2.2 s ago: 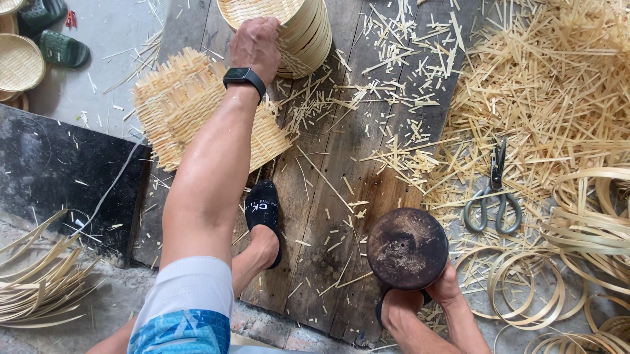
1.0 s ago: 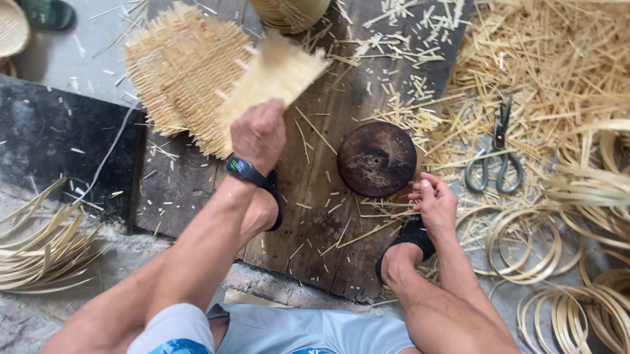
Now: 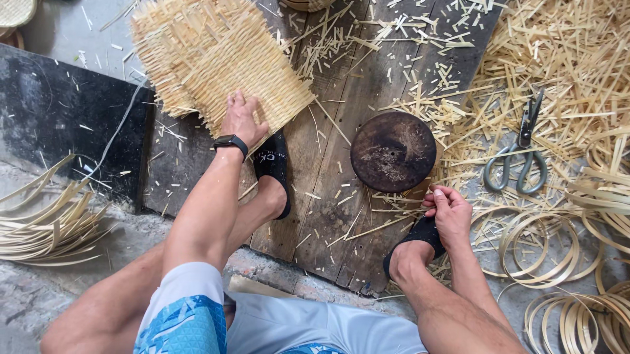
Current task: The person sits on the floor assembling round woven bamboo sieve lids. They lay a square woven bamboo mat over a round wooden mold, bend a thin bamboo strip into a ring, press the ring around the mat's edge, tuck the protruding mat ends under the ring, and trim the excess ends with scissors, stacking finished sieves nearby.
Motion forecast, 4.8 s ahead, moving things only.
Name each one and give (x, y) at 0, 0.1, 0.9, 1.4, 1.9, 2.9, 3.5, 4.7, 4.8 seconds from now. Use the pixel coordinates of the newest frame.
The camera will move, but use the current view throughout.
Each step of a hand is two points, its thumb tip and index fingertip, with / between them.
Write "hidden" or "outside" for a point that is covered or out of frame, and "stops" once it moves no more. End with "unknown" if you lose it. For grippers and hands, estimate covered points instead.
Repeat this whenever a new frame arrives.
square woven bamboo mat with long protruding strips: (248, 74) (248, 73) (242, 93) stops
square woven bamboo mat: hidden hidden (183, 61) (259, 66) (398, 152) (402, 167) stops
thin bamboo ring: hidden hidden hidden hidden hidden (552, 277) (524, 285) (500, 271) (471, 320)
left hand: (270, 129)/(256, 96) (272, 127)/(250, 90) (223, 113)/(216, 112) (211, 84)/(207, 76) (354, 146)/(342, 130) (346, 136)/(329, 110) (491, 236)/(491, 239) (503, 277)/(507, 250) (542, 286)/(532, 216)
right hand: (437, 190)/(431, 188) (437, 189)/(431, 187) (441, 189)/(435, 185) (452, 182)/(444, 177) (427, 169)/(435, 160) (514, 276)/(510, 273) (494, 328)/(497, 324) (533, 259)/(545, 238) (512, 263)/(514, 247)

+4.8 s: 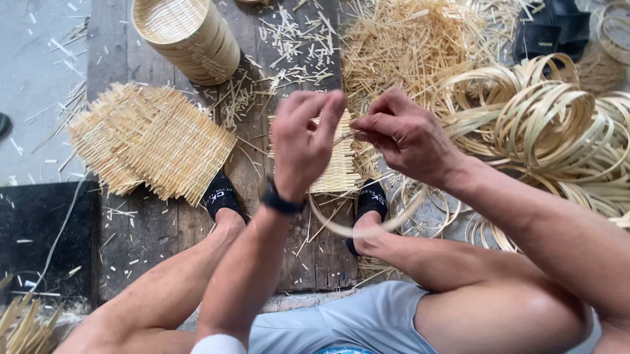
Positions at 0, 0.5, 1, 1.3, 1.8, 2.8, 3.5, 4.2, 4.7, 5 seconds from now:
square woven bamboo mat: (330, 157) (330, 157) (330, 157) (330, 157) (330, 157) (314, 155) (309, 162) (311, 152) (322, 142) (314, 159)
thin bamboo ring: (364, 182) (365, 184) (334, 151) (329, 150) (315, 132) (314, 158) (307, 167) (312, 161) (321, 153) (314, 162)
left hand: (341, 102)/(339, 91) (305, 102)/(317, 144) (293, 104)/(306, 122) (289, 105)/(281, 124) (255, 99)/(258, 121) (281, 163)/(276, 157) (275, 169)/(270, 166) (282, 163)/(277, 159) (311, 128)/(311, 127) (311, 125)/(311, 127)
right hand: (362, 135)/(356, 124) (326, 135)/(332, 123) (378, 97)/(357, 110) (371, 101)/(356, 126) (372, 109)/(353, 131) (345, 153)/(347, 146) (336, 159)/(337, 155) (334, 149)/(339, 139) (301, 192)/(299, 157) (318, 128)/(326, 129)

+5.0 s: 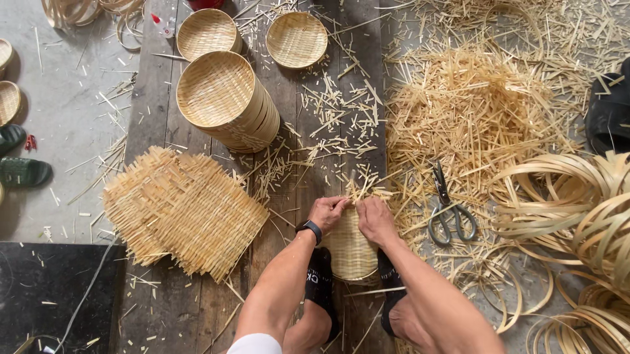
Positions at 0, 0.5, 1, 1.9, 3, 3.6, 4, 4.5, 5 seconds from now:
round dark wooden mold: hidden hidden (355, 238) (358, 244) (361, 241) (365, 242) (366, 246) (365, 252) (360, 251)
grey-handled scissors: (447, 206) (447, 206) (447, 206) (444, 215) (463, 281) (416, 251) (417, 239) (406, 237) (406, 239)
square woven bamboo mat: (350, 239) (352, 241) (351, 207) (352, 216) (361, 213) (364, 213) (364, 215) (359, 220) (358, 219)
thin bamboo ring: (350, 241) (352, 241) (355, 238) (357, 244) (361, 242) (365, 243) (366, 247) (365, 252) (360, 252)
left hand: (349, 200)/(349, 199) (358, 216)/(348, 208) (348, 274)/(352, 263) (375, 276)/(364, 228) (381, 263)/(359, 226) (386, 266)/(366, 227) (382, 271)/(370, 231) (369, 279)/(376, 238) (366, 275)/(362, 231)
right hand: (357, 205)/(365, 203) (398, 198)/(403, 203) (449, 245)/(456, 237) (451, 244)/(464, 230) (461, 294)/(463, 289) (419, 269)/(437, 252) (420, 253)/(442, 245) (419, 250)/(433, 242) (422, 245)/(430, 244)

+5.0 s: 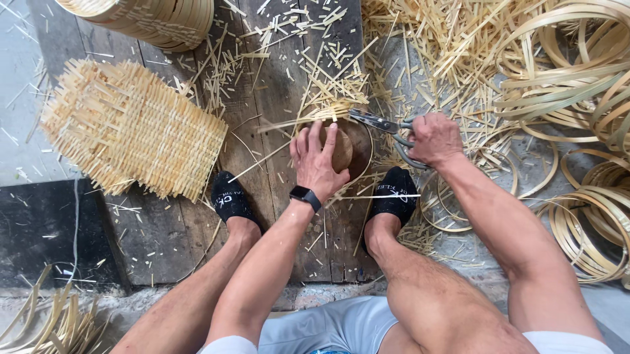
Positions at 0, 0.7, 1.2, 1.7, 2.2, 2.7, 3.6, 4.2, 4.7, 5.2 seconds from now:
round dark wooden mold: (336, 149) (336, 150) (333, 145) (334, 145) (336, 145) (331, 144) (341, 145) (340, 143) (341, 142) (336, 132)
grey-handled scissors: (392, 129) (395, 132) (400, 127) (394, 122) (390, 124) (395, 122) (435, 90) stops
thin bamboo ring: (336, 150) (336, 150) (332, 145) (333, 145) (335, 145) (330, 144) (340, 145) (338, 143) (339, 143) (334, 133)
left hand: (346, 173)/(335, 126) (337, 176)/(352, 128) (345, 175)/(344, 125) (357, 167)/(345, 120) (353, 174)/(356, 126) (340, 176)/(347, 128) (325, 102)/(320, 103) (306, 120)/(294, 112) (305, 143)/(305, 145) (319, 152)/(321, 151)
right hand: (412, 134)/(423, 131) (410, 132)/(423, 127) (412, 132)/(421, 124) (404, 137)/(422, 119) (412, 131)/(418, 121) (410, 126)/(421, 126) (375, 125)/(376, 122) (371, 140)/(374, 141) (373, 137)/(376, 142) (366, 144)/(367, 148)

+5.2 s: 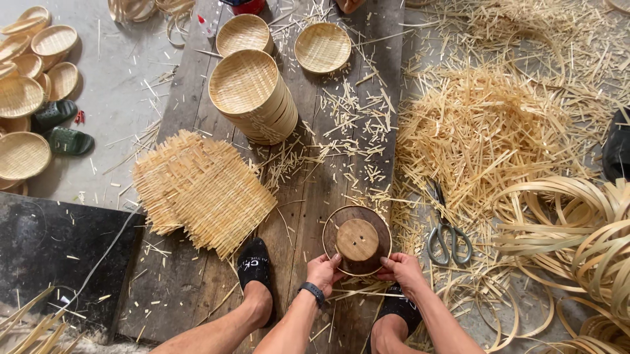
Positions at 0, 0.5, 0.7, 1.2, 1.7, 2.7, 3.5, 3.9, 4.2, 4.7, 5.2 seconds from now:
round dark wooden mold: (356, 240) (367, 236) (370, 236) (423, 242) (397, 264) (382, 276) (356, 230) hidden hidden hidden hidden
square woven bamboo mat with long protruding strips: (222, 202) (222, 202) (222, 202) (222, 202) (222, 202) (222, 202) (229, 190) (346, 230) (346, 233) (354, 239) (351, 240)
square woven bamboo mat: hidden (360, 219) (364, 218) (334, 226) (334, 201) (239, 73) (240, 93) stops
thin bamboo ring: (356, 240) (362, 230) (364, 230) (334, 226) (334, 201) (239, 73) (240, 93) stops
left hand: (339, 254)/(340, 253) (353, 226)/(352, 221) (351, 229)/(352, 223) (324, 208)/(304, 198) (329, 232)/(339, 226) (250, 109)/(253, 100) (254, 205)/(254, 206) (348, 287)/(358, 263) (318, 236)/(310, 230) (316, 244)/(310, 238) (286, 234)/(266, 221)
right hand: (381, 256)/(381, 261) (360, 248)/(387, 226) (359, 252)/(387, 231) (443, 252)/(425, 237) (417, 274)/(401, 265) (409, 276)/(389, 272) (378, 253)/(374, 254) (387, 247)/(392, 242) (383, 249)/(388, 245) (391, 260)/(398, 255) (496, 313)/(509, 301)

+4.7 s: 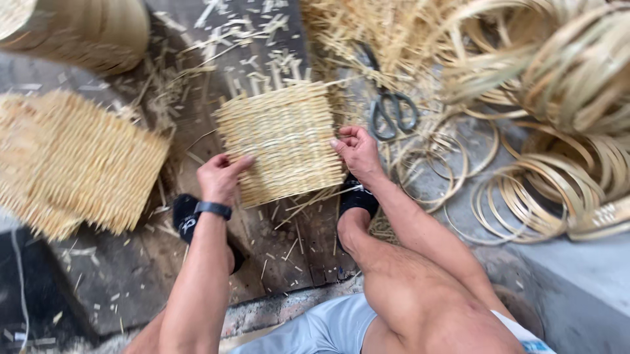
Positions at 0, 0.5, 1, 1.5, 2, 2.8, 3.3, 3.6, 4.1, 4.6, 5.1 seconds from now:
thin bamboo ring: hidden (461, 149) (429, 107) (376, 247) (326, 209) (295, 181) (295, 169) (279, 148) (287, 134) stops
left hand: (249, 158)/(241, 155) (207, 163)/(178, 157) (374, 146)/(376, 120) (285, 163)/(324, 165) (251, 143)/(300, 159) (224, 132)/(225, 155) (234, 132)/(244, 157) (218, 134)/(226, 136) (247, 141)/(237, 131) (243, 140)/(236, 133) (246, 139)/(241, 138)
right hand: (336, 142)/(341, 134) (446, 151)/(457, 135) (411, 184)/(415, 172) (320, 211)/(314, 193) (284, 192)/(285, 144) (337, 105)/(360, 141) (342, 99)/(359, 129) (331, 123)/(330, 123) (323, 120)/(325, 114) stops

